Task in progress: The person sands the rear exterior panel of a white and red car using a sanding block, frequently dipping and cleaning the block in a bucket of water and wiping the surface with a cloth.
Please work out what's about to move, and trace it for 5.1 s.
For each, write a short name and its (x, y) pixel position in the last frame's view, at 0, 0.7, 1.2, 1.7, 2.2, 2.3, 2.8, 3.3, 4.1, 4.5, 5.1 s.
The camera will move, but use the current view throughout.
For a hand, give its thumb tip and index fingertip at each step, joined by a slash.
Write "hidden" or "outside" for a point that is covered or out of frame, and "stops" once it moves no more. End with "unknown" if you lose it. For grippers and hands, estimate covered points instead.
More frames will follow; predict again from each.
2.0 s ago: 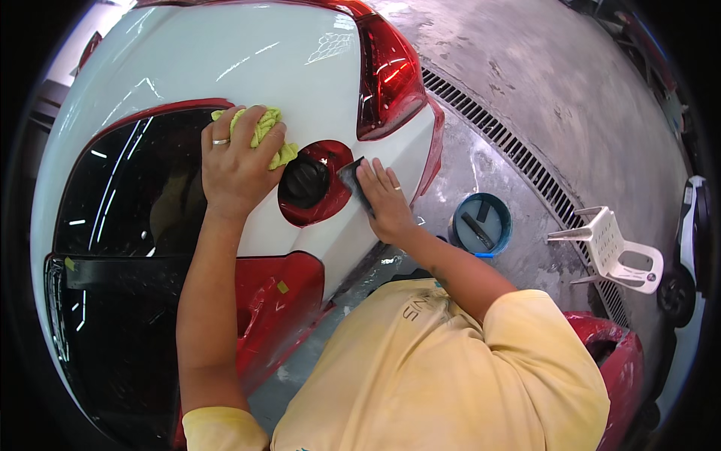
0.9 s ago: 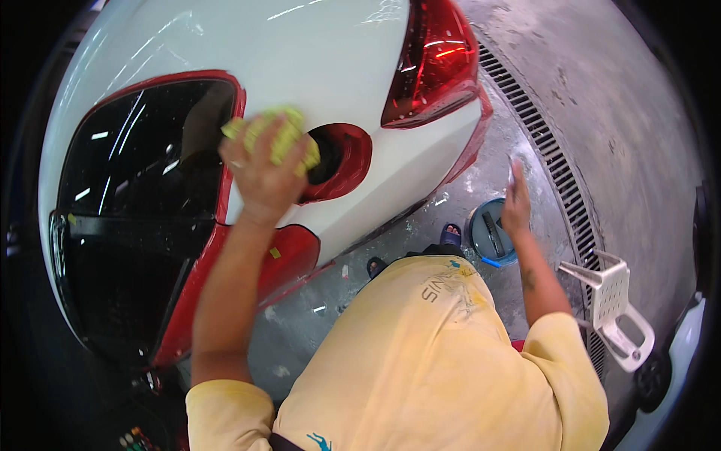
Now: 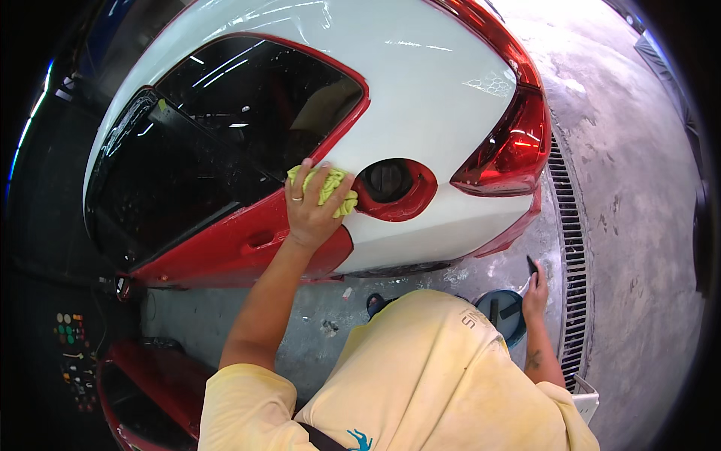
yellow-green cloth: (327, 188) outside outside outside (427, 57) (453, 110) (463, 204) (433, 268) (491, 292) stops
dark sandpaper pad with tan backing: (532, 266) (549, 253) (392, 132) (381, 41) (462, 324) (464, 350) (466, 414) (513, 363) hidden hidden hidden
left hand: (349, 190)/(352, 177) outside outside outside (461, 98)/(468, 86) (476, 146)/(483, 138) (463, 214)/(483, 203) (440, 267)/(434, 253) (488, 296)/(491, 286) stops
right hand: (537, 272)/(538, 258) (543, 242)/(549, 222) (394, 144)/(378, 104) (390, 72)/(379, 29) (517, 323)/(529, 314) (510, 359)/(519, 357) (474, 419)/(478, 421) (510, 372)/(518, 367) (472, 314)/(474, 306) (470, 308)/(472, 303) (484, 313)/(484, 315)

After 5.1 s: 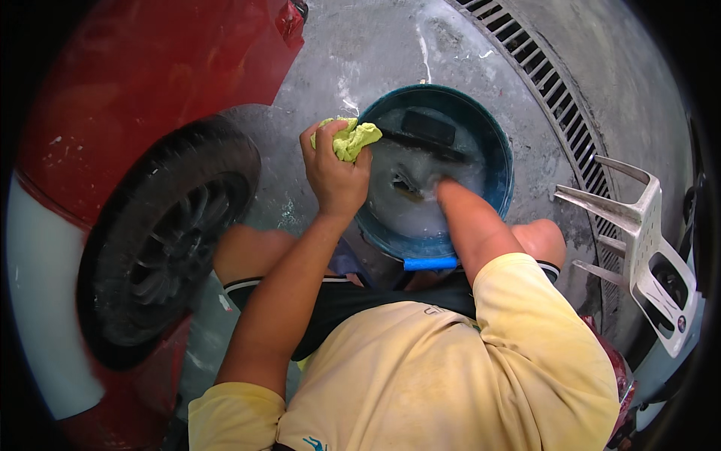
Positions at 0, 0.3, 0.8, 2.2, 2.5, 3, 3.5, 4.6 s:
yellow-green cloth: (350, 138) (354, 135) (361, 133) (359, 133) (377, 139) (434, 199) stops
dark sandpaper pad with tan backing: hidden hidden hidden (474, 152) (496, 143) (474, 150) (457, 166) hidden
left hand: (363, 145)/(345, 123) (362, 143)/(344, 123) (365, 141)/(346, 121) (371, 142)/(355, 130) (392, 145)/(386, 129) (412, 164)/(409, 153) (431, 161)/(436, 141) (390, 134)/(407, 106)
right hand: (400, 170)/(403, 171) (402, 169)/(401, 178) (395, 169)/(405, 181) (463, 171)/(456, 170) (492, 156)/(472, 158) (481, 163)/(463, 161) (474, 161)/(427, 168) (435, 203)/(427, 196)

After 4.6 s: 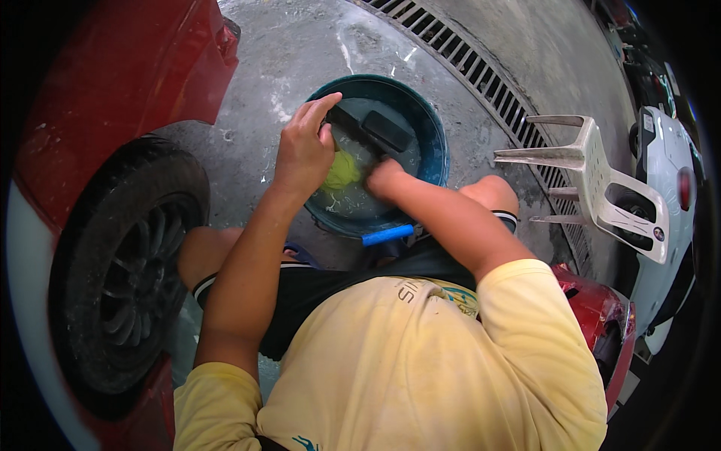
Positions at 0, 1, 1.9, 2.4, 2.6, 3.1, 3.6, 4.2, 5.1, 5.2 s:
yellow-green cloth: (341, 170) (341, 170) (341, 170) (341, 170) (341, 170) (341, 170) (341, 170) (384, 177) (372, 161) (371, 163)
dark sandpaper pad with tan backing: hidden (375, 148) (373, 142) (389, 155) (388, 158) (380, 145) (368, 147) (377, 118) hidden hidden
left hand: (324, 124)/(335, 94) (355, 148)/(358, 126) (353, 135)/(362, 134) (352, 157)/(380, 145) (350, 152)/(375, 136) (361, 146)/(362, 139) (357, 132)/(347, 131) (375, 188)/(365, 167) (356, 169)/(350, 160) (355, 171)/(350, 157)
right hand: (380, 191)/(371, 187) (398, 130)/(394, 137) (413, 109)/(383, 134) (392, 130)/(386, 136) (398, 138)/(393, 136) (392, 140)/(387, 130) (389, 135)/(387, 130) (395, 117)/(389, 108) (364, 145)/(361, 130) (353, 149)/(353, 139)

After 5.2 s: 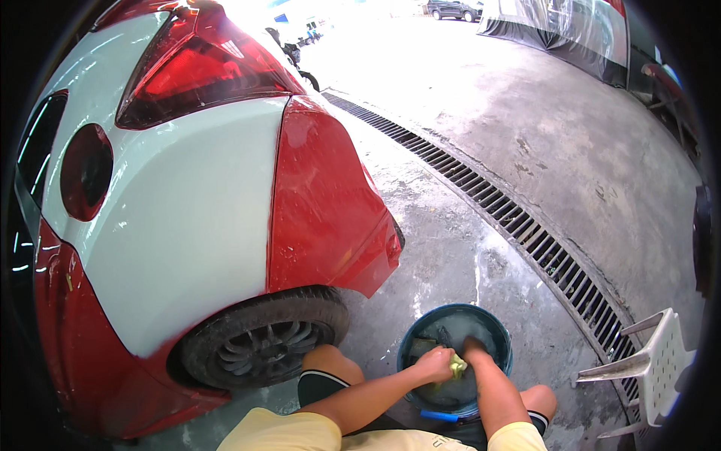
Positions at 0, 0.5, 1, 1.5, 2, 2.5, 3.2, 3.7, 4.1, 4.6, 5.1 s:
yellow-green cloth: (456, 364) (432, 388) (440, 393) (450, 322) (67, 75) (76, 64) (94, 47) (106, 46) (108, 47) (118, 43) (117, 43)
dark sandpaper pad with tan backing: hidden hidden hidden (518, 367) (349, 342) (151, 150) (196, 157) (210, 152) (221, 151) (286, 112) (290, 115)
left hand: (449, 368)/(451, 357) (449, 390)/(442, 381) (453, 396)/(444, 388) (440, 308)/(480, 315) (124, 90)/(162, 74) (101, 91)/(113, 55) (116, 76)/(133, 44) (112, 82)/(129, 50) stops
right hand: (461, 354)/(465, 346) (462, 348)/(466, 332) (468, 352)/(470, 339) (512, 368)/(519, 364) (345, 341)/(348, 334) (144, 168)/(160, 131) (185, 179)/(196, 141) (198, 174)/(209, 138) (215, 163)/(229, 130) (266, 127)/(283, 105) (269, 125)/(291, 112)

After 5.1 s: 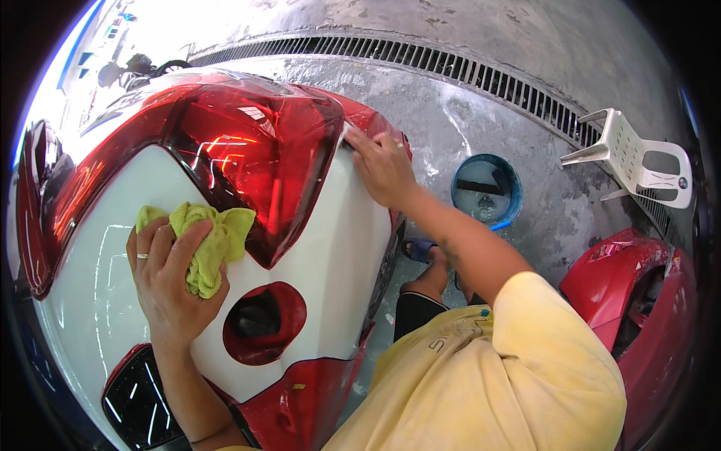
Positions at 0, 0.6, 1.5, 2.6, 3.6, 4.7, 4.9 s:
dark sandpaper pad with tan backing: (358, 140) (352, 137) (352, 139) (359, 173) (362, 165) (370, 138) (371, 134)
right hand: (354, 156)/(351, 135) (359, 152)/(344, 130) (357, 151)/(348, 131) (349, 145)/(359, 148) (346, 137)/(356, 140) (352, 117)/(361, 120) (354, 120)/(361, 120)

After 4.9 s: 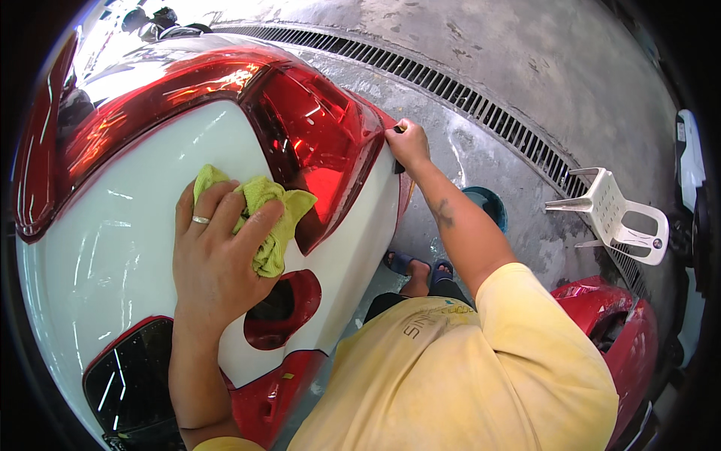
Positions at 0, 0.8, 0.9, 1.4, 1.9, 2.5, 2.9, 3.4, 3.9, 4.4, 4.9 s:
yellow-green cloth: (266, 218) (248, 218) (238, 208) (237, 205) (237, 207) (239, 208) (243, 204) (244, 200) (246, 196) (257, 194) (250, 197)
dark sandpaper pad with tan backing: (399, 153) (426, 176) (431, 175) (405, 158) (393, 156) (386, 160) (388, 157) (385, 184) (342, 273) (426, 232) (383, 216)
left hand: (271, 244)/(276, 210) (253, 233)/(240, 224) (240, 221)/(225, 223) (231, 224)/(223, 212) (233, 230)/(229, 214) (236, 231)/(230, 210) (239, 228)/(236, 205) (236, 220)/(233, 194) (239, 205)/(230, 185) (252, 208)/(256, 182) (248, 215)/(247, 193)
right hand: (388, 137)/(392, 138) (428, 165)/(432, 158) (431, 169)/(432, 159) (398, 161)/(401, 145) (382, 165)/(382, 150) (388, 161)/(381, 148) (381, 173)/(378, 157) (376, 194)/(376, 182) (335, 274)/(331, 258) (434, 230)/(428, 224) (371, 223)/(388, 202)

